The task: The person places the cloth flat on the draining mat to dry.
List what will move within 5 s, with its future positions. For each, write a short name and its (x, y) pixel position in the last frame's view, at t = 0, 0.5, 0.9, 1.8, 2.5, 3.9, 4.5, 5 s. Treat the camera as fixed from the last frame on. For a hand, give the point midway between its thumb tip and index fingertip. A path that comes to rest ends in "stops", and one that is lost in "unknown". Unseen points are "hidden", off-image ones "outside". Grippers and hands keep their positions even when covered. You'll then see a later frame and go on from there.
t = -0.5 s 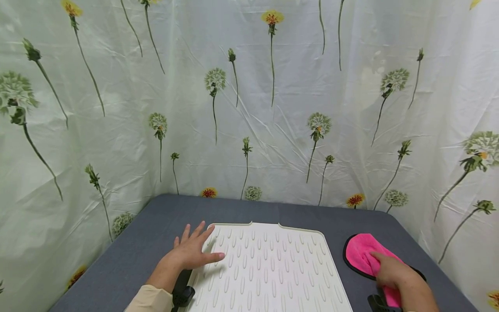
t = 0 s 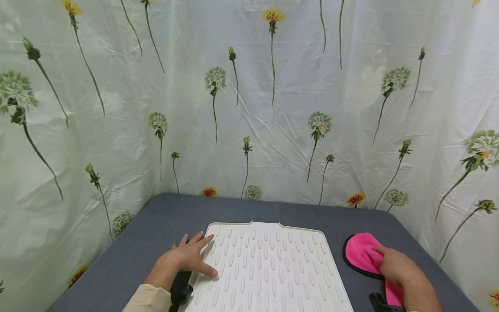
pink cloth with black trim: hidden (377, 258) (375, 253) (336, 247) (299, 246) (272, 264) (276, 264) (276, 264)
left hand: (211, 255) (207, 264) (207, 265) (206, 265) (207, 265) (207, 265) (209, 260) (227, 263)

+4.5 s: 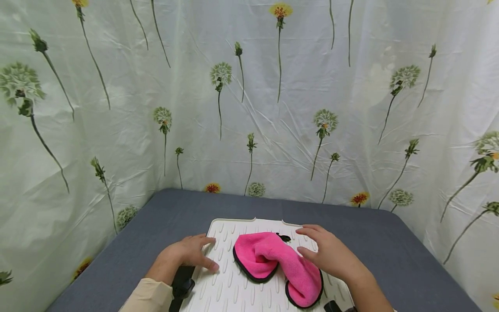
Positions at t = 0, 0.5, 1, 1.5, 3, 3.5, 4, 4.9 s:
left hand: (213, 256) (231, 260) (253, 288) (249, 276) (229, 257) (221, 252) (213, 246) (215, 252)
right hand: (296, 245) (321, 260) (318, 269) (314, 271) (326, 255) (332, 252) (334, 252) (329, 259)

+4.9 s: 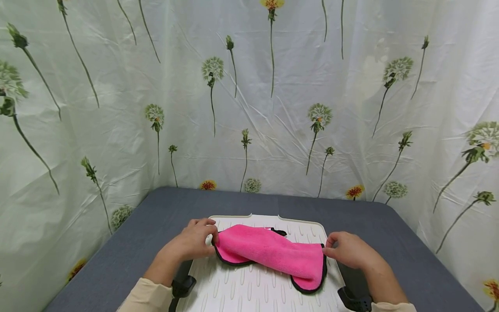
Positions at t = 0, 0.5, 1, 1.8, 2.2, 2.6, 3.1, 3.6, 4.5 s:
pink cloth with black trim: (274, 251) (275, 251) (274, 252) (275, 251) (274, 249) (271, 251) (269, 256) (270, 259) (272, 273)
left hand: (210, 250) (231, 273) (229, 271) (225, 270) (220, 268) (214, 264) (209, 268) (207, 275) (211, 298)
right hand: (324, 253) (326, 282) (325, 280) (326, 264) (330, 255) (329, 252) (329, 258) (332, 258) (339, 269)

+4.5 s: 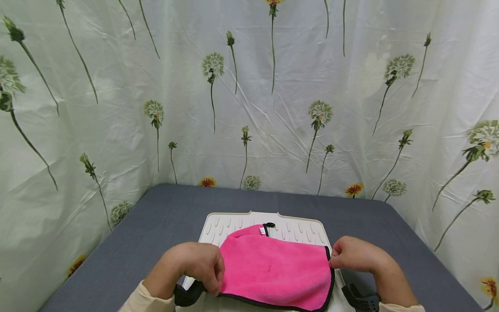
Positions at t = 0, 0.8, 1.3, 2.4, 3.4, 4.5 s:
left hand: (211, 295) (238, 271) (248, 242) (266, 238) (251, 231) (239, 218)
right hand: (338, 266) (337, 258) (333, 250) (318, 250) (321, 251) (321, 243)

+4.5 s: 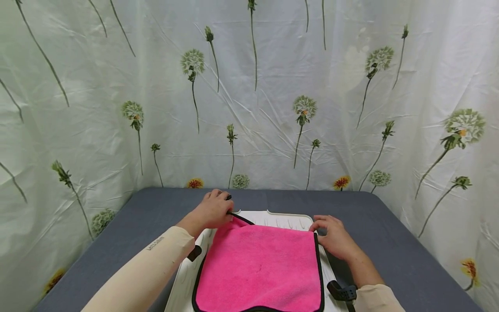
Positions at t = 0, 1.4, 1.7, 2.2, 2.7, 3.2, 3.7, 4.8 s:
left hand: (227, 219) (215, 210) (209, 216) (206, 259) (204, 309) outside (197, 311) outside
right hand: (310, 238) (310, 236) (311, 235) (318, 251) (318, 269) (321, 276) (324, 273) (326, 271)

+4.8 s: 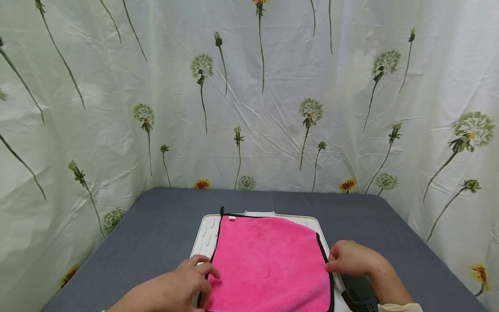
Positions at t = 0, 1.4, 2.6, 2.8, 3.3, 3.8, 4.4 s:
left hand: outside (220, 228) (221, 225) (220, 225) (217, 224) (217, 223) (213, 222)
right hand: (332, 272) (314, 233) (292, 242) (292, 243) (302, 232) (303, 225) (306, 226)

